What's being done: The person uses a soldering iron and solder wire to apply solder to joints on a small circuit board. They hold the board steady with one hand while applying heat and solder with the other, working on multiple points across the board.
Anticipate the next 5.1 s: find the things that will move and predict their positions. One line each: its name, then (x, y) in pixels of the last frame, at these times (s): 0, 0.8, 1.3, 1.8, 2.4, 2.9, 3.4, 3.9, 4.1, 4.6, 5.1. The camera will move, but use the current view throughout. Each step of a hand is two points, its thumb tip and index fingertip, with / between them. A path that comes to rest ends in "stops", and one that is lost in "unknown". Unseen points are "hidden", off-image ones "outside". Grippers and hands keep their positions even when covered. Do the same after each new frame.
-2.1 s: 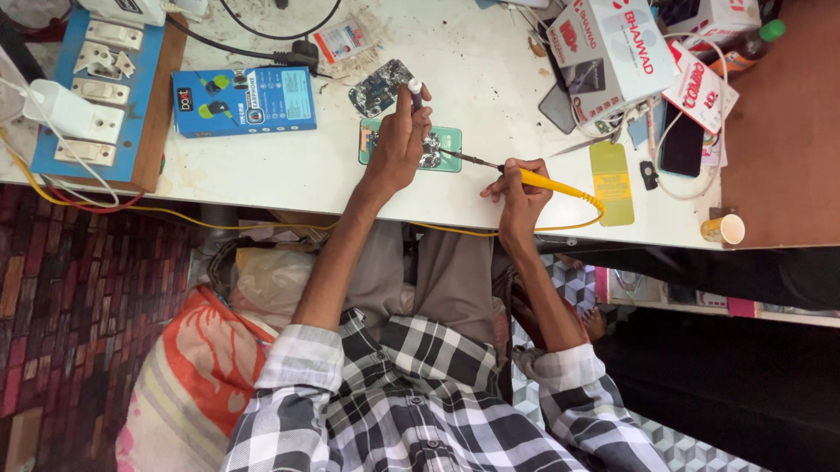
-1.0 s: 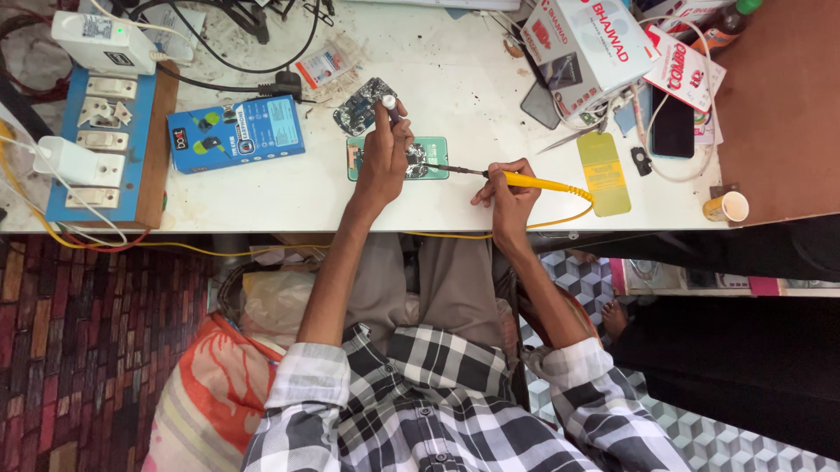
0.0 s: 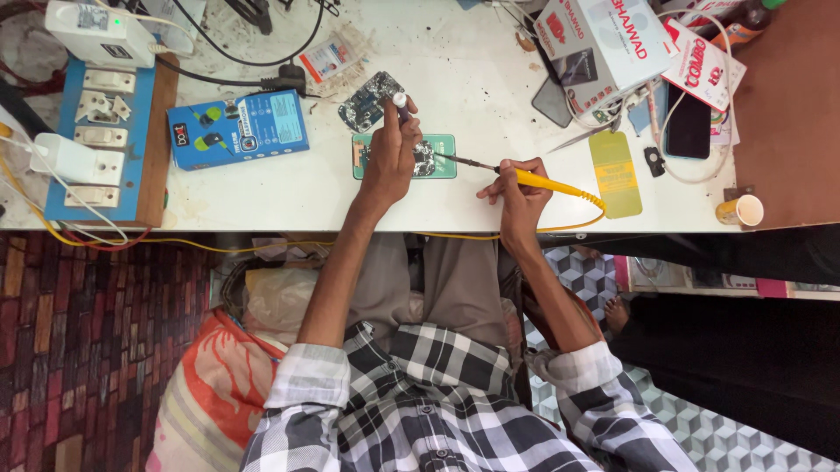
yellow soldering iron: (521, 176) (522, 178) (525, 177) (524, 177) (523, 178) (525, 178) (528, 178) (526, 177) (521, 169) (537, 163) (531, 174)
right hand: (506, 163)/(508, 171) (504, 163)/(510, 174) (506, 163)/(511, 172) (506, 164)/(511, 174) (504, 164)/(510, 172) (506, 164)/(513, 175) (510, 163)/(514, 174) (510, 163)/(512, 170) (510, 166)/(515, 156) (537, 162)/(529, 160) (520, 164)/(520, 164)

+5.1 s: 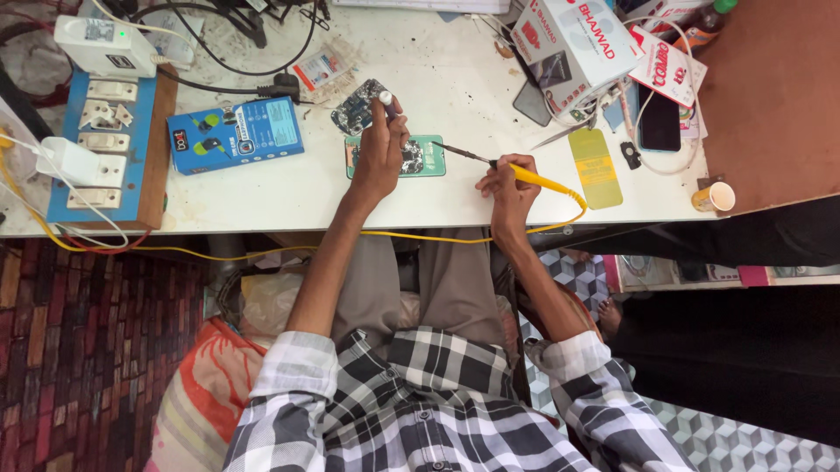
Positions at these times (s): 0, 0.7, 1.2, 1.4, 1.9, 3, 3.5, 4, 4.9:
yellow soldering iron: (516, 170) (505, 173) (507, 173) (505, 172) (512, 170) (504, 173) (503, 175) (505, 174) (496, 174)
right hand: (505, 161)/(504, 161) (487, 162)/(491, 167) (487, 163)/(491, 166) (485, 162)/(491, 166) (493, 159)/(497, 163) (485, 162)/(490, 164) (485, 163)/(489, 167) (487, 164)/(492, 168) (477, 160)/(484, 170)

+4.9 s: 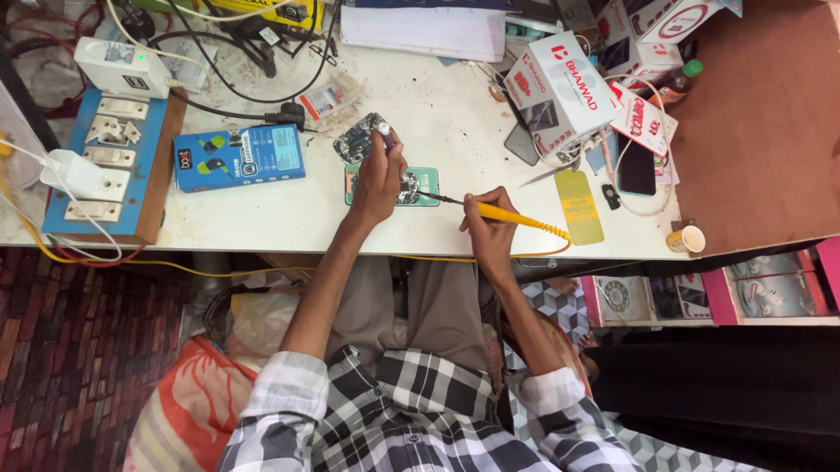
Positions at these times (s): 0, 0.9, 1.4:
yellow soldering iron: (487, 210) (442, 186) (448, 168)
small dark screwdriver with white cap: (387, 138) (430, 175) (430, 164)
left hand: (398, 144)/(396, 138) (444, 192)/(448, 177) (457, 175)/(434, 169)
right hand: (470, 196)/(476, 206) (423, 189)/(425, 182) (382, 251)/(432, 185)

